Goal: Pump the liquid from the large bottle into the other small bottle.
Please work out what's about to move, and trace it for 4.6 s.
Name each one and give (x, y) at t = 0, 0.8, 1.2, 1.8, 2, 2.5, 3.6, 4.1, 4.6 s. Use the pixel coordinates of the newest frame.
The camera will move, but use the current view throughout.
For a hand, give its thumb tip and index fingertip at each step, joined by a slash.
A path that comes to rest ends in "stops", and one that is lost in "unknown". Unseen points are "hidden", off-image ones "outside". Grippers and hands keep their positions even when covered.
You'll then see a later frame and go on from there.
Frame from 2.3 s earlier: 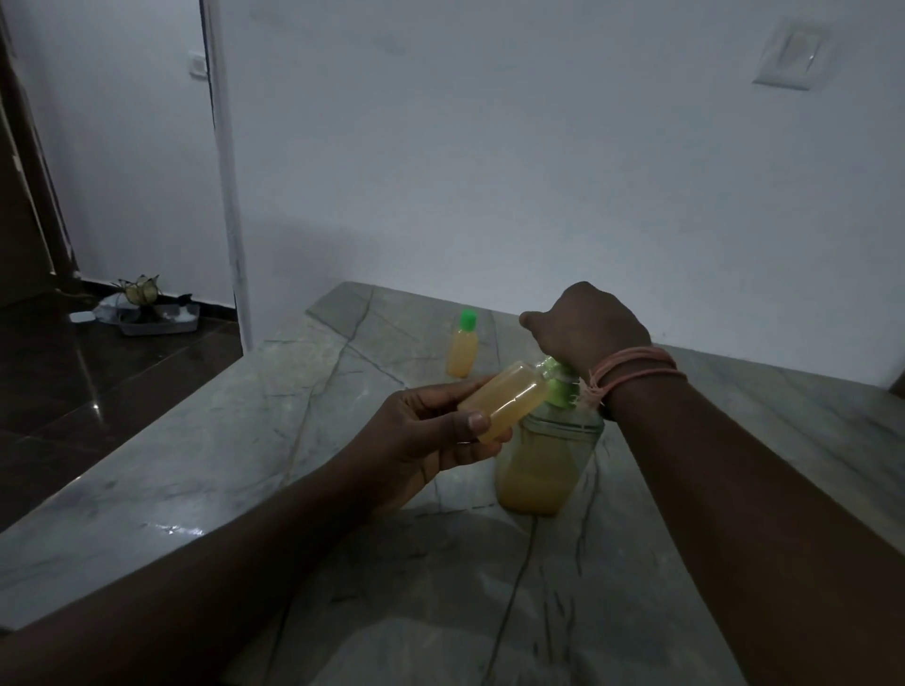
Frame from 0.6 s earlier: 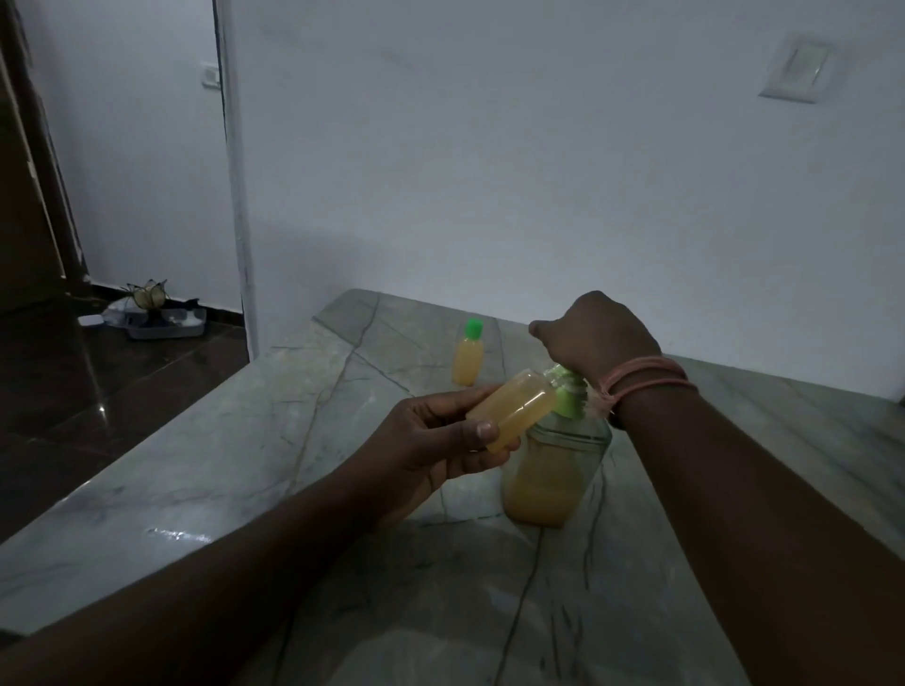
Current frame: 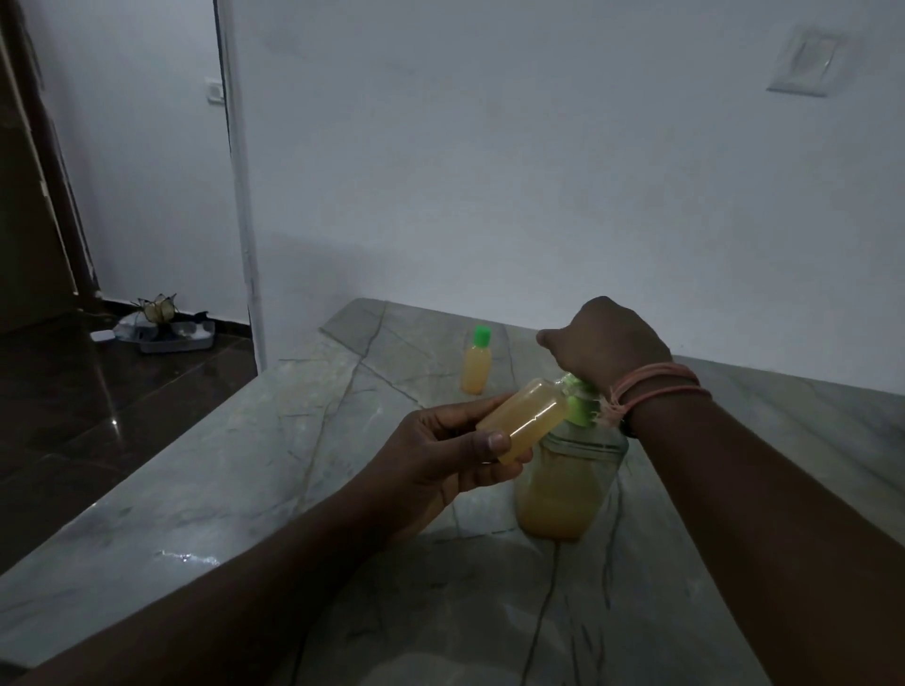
right hand: (546, 335)/(574, 346) (549, 326)/(577, 341) (543, 330)/(572, 344) (551, 336)/(575, 346) (546, 336)/(571, 348) (547, 337)/(572, 348) (545, 331)/(576, 345) (552, 335)/(580, 342) (554, 309)/(559, 347)

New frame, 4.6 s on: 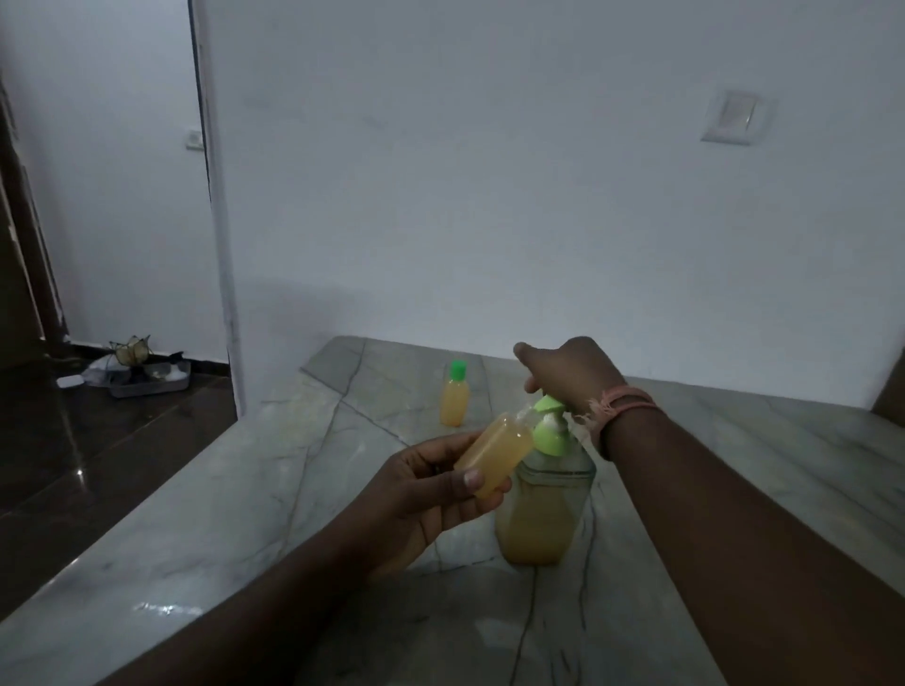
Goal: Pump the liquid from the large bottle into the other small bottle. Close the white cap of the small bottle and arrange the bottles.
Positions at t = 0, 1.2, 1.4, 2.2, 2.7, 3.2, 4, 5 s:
small clear bottle with white cap: (496, 453) (365, 396) (367, 397) (382, 391) (393, 396) (414, 403) (410, 400) (409, 399)
small white cap: hidden hidden hidden (401, 342) (399, 349) (421, 357) (422, 356) (413, 359)
left hand: (486, 476)/(499, 433) (370, 424)/(362, 388) (373, 423)/(363, 388) (384, 405)/(382, 380) (395, 406)/(396, 380) (404, 412)/(418, 388) (406, 409)/(426, 385) (398, 399)/(422, 384)
right hand: (521, 345)/(527, 381) (388, 462)/(410, 440) (383, 466)/(400, 449) (400, 341)/(390, 329) (402, 349)/(383, 341) (419, 364)/(399, 354) (384, 326)/(434, 363) (395, 348)/(406, 348)

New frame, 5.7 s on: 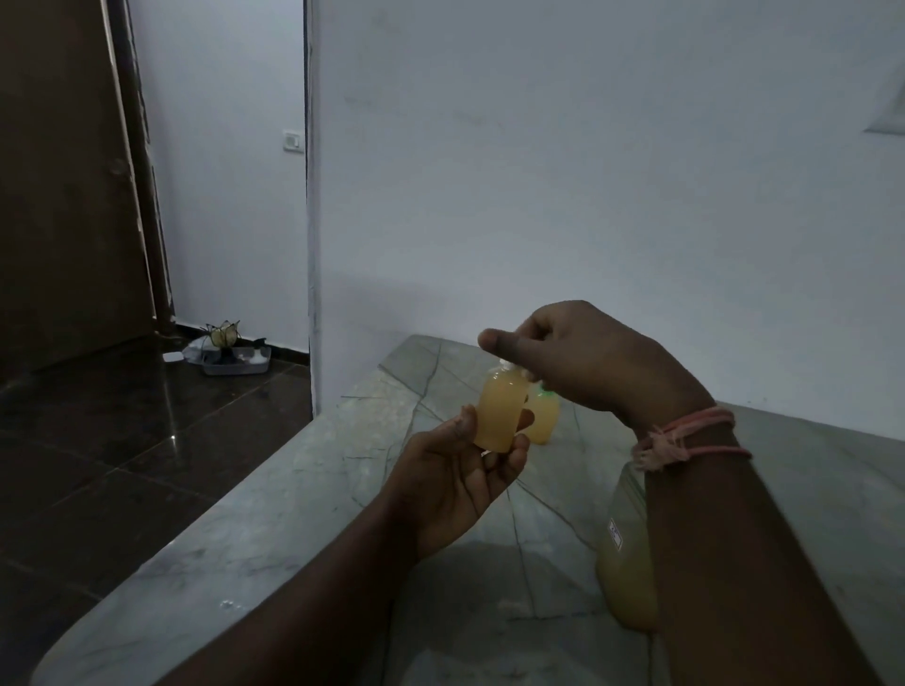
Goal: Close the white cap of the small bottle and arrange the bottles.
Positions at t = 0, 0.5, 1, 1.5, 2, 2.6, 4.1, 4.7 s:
small clear bottle with white cap: (501, 407) (486, 413) (517, 409) (547, 406) (601, 397) (584, 425) (598, 440) hidden
small white cap: (509, 361) (514, 371) (519, 379) (569, 369) (611, 360) (593, 393) hidden hidden
small bottle with green cap: (543, 414) (543, 414) (543, 414) (546, 407) (548, 403) (549, 408) (553, 382) (553, 382)
large bottle with green pump: (628, 552) (628, 552) (628, 552) (628, 552) (628, 552) (628, 552) (703, 408) (684, 368)
left hand: (478, 408)/(512, 410) (471, 398)/(529, 419) (506, 440)/(527, 428) (514, 431)/(526, 429) (550, 425)/(527, 393) (559, 425)/(538, 397) (678, 423)/(674, 398) (659, 410)/(638, 381)
right hand: (479, 329)/(514, 362) (482, 332)/(468, 367) (500, 360)/(497, 375) (520, 354)/(549, 369) (590, 372)/(605, 381) (577, 403)/(592, 409) (712, 384)/(678, 388) (686, 385)/(667, 384)

